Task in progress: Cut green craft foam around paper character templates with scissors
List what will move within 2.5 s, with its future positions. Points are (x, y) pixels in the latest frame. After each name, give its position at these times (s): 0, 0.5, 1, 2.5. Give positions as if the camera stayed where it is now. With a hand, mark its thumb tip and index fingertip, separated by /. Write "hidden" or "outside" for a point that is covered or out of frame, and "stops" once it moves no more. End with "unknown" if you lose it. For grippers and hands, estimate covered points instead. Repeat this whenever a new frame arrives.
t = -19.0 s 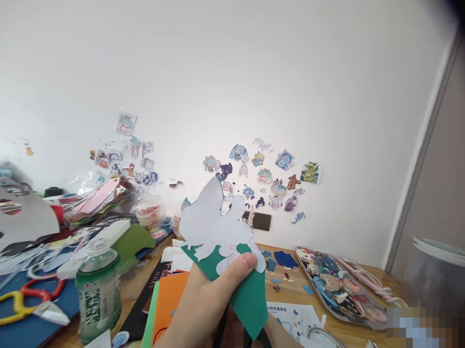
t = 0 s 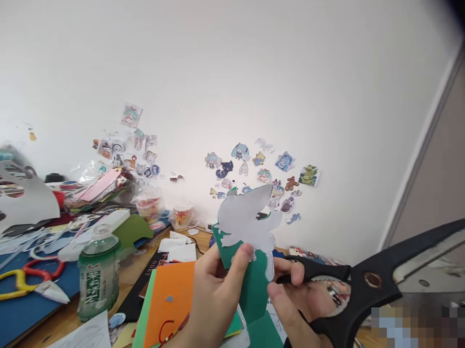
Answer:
large black-handled scissors: (371, 281) (310, 261) (303, 260) (321, 238)
green craft foam with white paper template: (246, 235) (241, 242) (236, 240) (240, 223)
left hand: (252, 243)/(246, 264) (258, 245)/(253, 265) (250, 241)/(242, 255) (237, 228)/(238, 248)
right hand: (272, 278)/(286, 287) (251, 289)/(269, 287) (247, 289)/(263, 287) (276, 258)/(288, 263)

